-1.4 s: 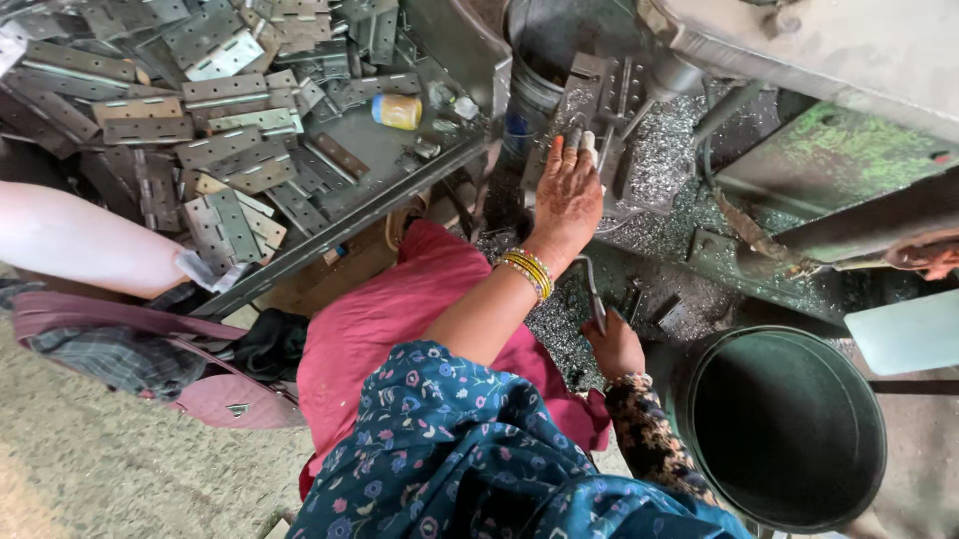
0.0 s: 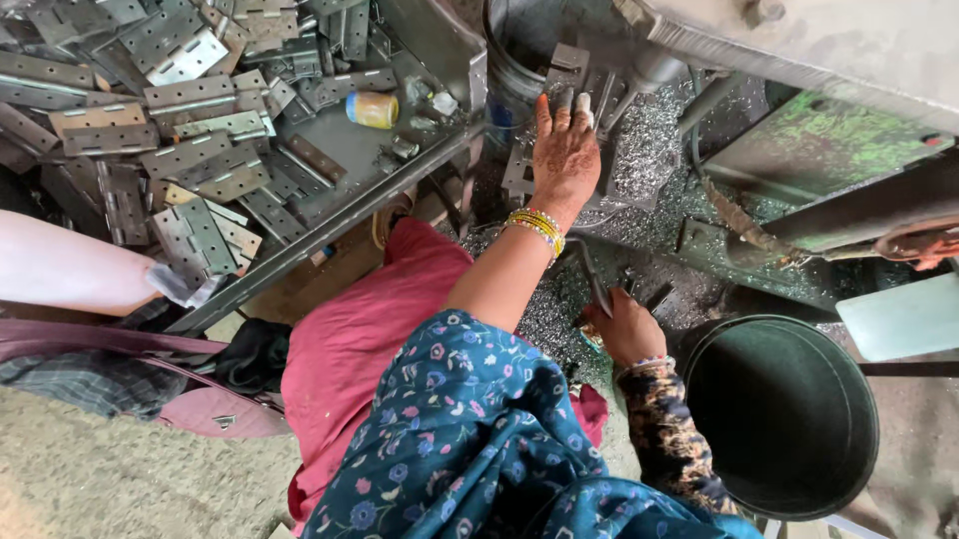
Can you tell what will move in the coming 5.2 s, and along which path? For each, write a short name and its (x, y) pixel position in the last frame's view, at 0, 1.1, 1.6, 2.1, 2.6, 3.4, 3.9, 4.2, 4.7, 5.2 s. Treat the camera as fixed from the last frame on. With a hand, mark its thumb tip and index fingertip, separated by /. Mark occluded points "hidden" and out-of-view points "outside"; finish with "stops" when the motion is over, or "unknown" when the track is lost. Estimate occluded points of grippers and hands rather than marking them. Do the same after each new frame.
steel hinge with holes: (354, 84) (354, 84) (354, 84) (354, 84) (354, 84) (354, 84) (354, 84) (355, 86) (354, 101) (545, 220)
left hand: (588, 142)/(585, 116) (588, 177)/(599, 145) (586, 189)/(569, 166) (587, 182)/(566, 149) (573, 172)/(569, 150) (584, 154)/(580, 128) (571, 139)/(567, 117) (337, 110)/(324, 76) (344, 109)/(346, 108) (540, 246)/(528, 238)
right hand: (588, 320)/(605, 318) (582, 295)/(601, 295) (582, 301)/(604, 300) (572, 314)/(594, 313) (584, 318)/(594, 311) (583, 320)/(597, 317) (587, 321)/(597, 319) (590, 314)/(607, 312) (604, 291)/(622, 279) (544, 270)/(556, 219)

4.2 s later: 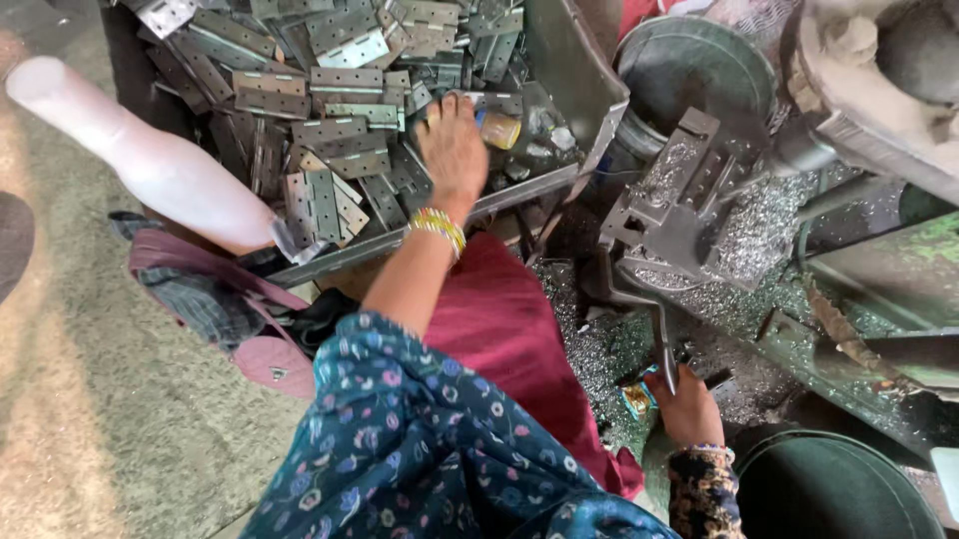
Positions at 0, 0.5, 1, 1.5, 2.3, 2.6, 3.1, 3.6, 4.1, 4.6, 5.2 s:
bent metal lever handle: (665, 352) (675, 334) hidden hidden (666, 347) (647, 353) (665, 349) (659, 349) (662, 345) (668, 348) (657, 354)
steel hinge with holes: (487, 105) (478, 117) (633, 272) (667, 284) (718, 178) (715, 168) (719, 166) (713, 166) hidden hidden hidden
left hand: (465, 122)/(464, 90) (468, 122)/(469, 121) (622, 296)/(611, 284) (655, 278)/(653, 273) (696, 236)/(687, 206) (673, 236)/(674, 218) (686, 223)/(677, 219) (698, 201)/(706, 174) (668, 262)/(667, 228) (728, 234)/(721, 225) (689, 240)/(682, 222)
right hand: (648, 377)/(666, 380) (671, 358)/(692, 351) (621, 320)/(649, 274) (692, 309)/(677, 281) (651, 369)/(673, 354) (639, 373)/(656, 378) (651, 380)/(663, 380) (650, 380)/(667, 379) (653, 364)/(673, 361) (652, 355)/(675, 345) (642, 367)/(662, 366)

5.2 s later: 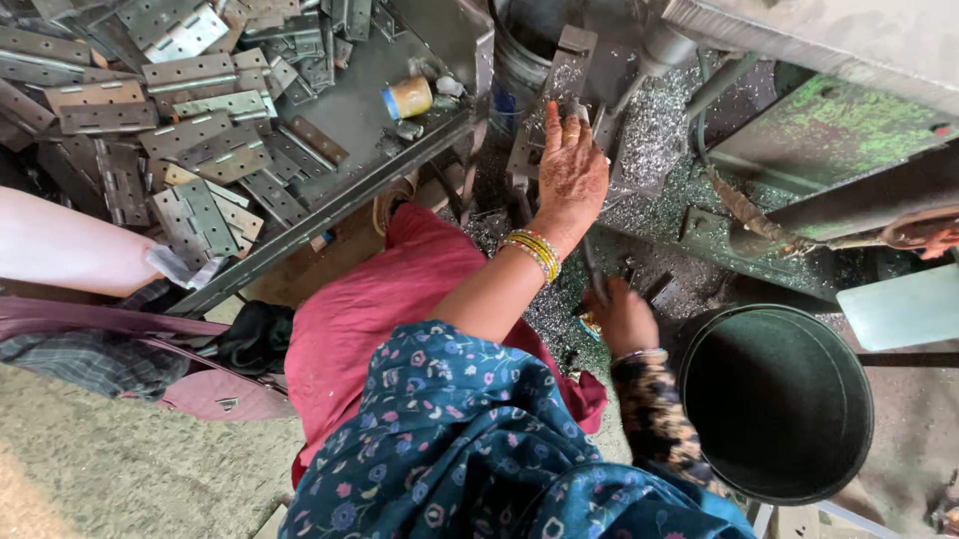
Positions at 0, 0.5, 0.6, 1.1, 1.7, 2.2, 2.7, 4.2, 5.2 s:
steel hinge with holes: hidden hidden hidden hidden hidden hidden hidden (310, 142) (597, 107)
left hand: (596, 162)/(586, 145) (588, 175)/(579, 160) (586, 174)/(579, 159) (583, 159)/(577, 147) (591, 137)/(588, 123) (606, 118)/(600, 101) (335, 140)/(293, 118) (296, 149)/(293, 142) (597, 176)/(577, 148)

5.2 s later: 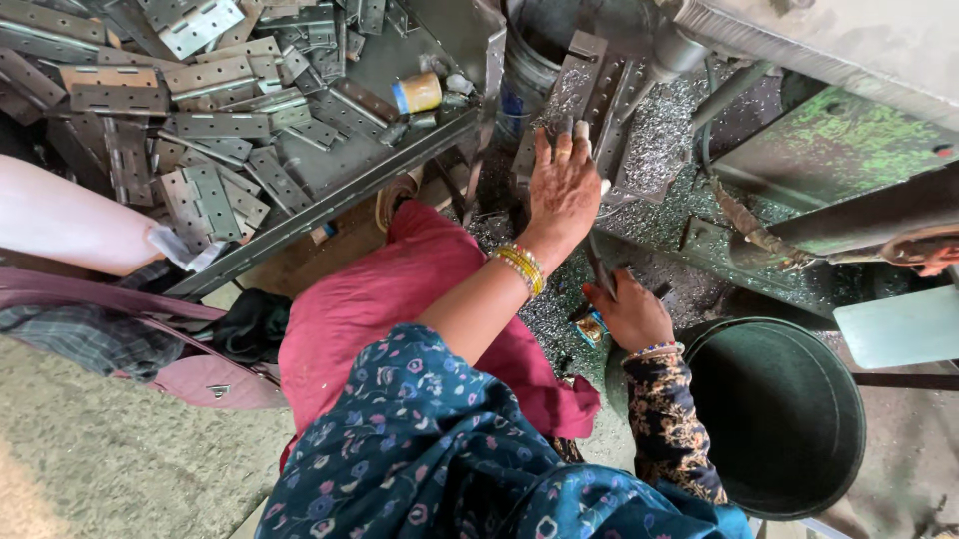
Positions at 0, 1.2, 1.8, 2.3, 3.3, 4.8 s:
bent metal lever handle: (601, 271) (586, 290) (592, 288) (596, 274) (588, 284) (602, 273)
steel hinge with holes: (605, 112) (617, 88) (619, 85) hidden hidden hidden
left hand: (602, 181)/(583, 153) (601, 143)/(597, 123) (599, 124)/(599, 102) (606, 153)/(604, 121) (586, 161)/(583, 134) (399, 144)/(393, 115)
right hand: (588, 288)/(614, 284) (578, 309)/(586, 311) (580, 311)/(593, 307) (580, 292)/(602, 291) (583, 309)/(594, 306) (595, 296)/(617, 281)

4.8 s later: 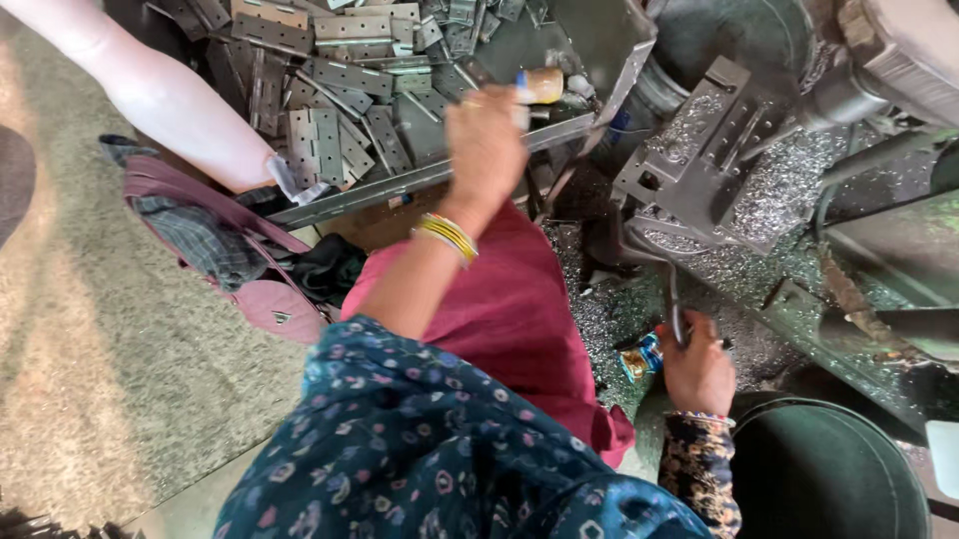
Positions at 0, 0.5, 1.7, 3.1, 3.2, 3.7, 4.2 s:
bent metal lever handle: (676, 310) (694, 341) hidden (666, 322) (675, 319) (650, 325) (666, 311)
steel hinge with holes: hidden (451, 111) (640, 263) (758, 115) (763, 117) (753, 122) hidden
left hand: (508, 132)/(510, 102) (427, 107)/(456, 96) (621, 249)/(646, 240) (708, 186)/(699, 174) (719, 173)/(714, 157) (721, 160)/(730, 130) (662, 239)/(677, 200)
right hand: (660, 330)/(687, 322) outside (655, 293)/(666, 264) (650, 346)/(657, 349) (652, 344)/(668, 353) (643, 347)/(650, 339) (646, 323)/(670, 323)

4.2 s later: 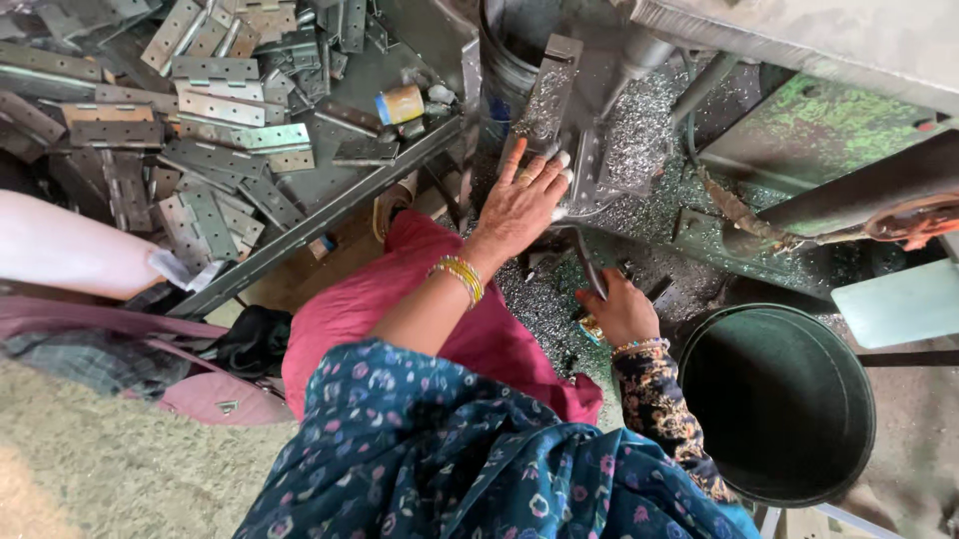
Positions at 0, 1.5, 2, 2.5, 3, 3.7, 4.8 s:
left hand: (563, 211)/(562, 172) (583, 152)/(577, 127) (573, 144)/(572, 115) (579, 137)/(579, 110) (581, 134)/(576, 109) (587, 118)/(581, 103) (378, 176)/(375, 142)
right hand: (578, 291)/(600, 283) (582, 313)/(586, 310) (584, 309)/(596, 304) (582, 302)/(600, 303) (581, 305)/(598, 305) (591, 303)/(599, 301) (597, 282)/(617, 265)

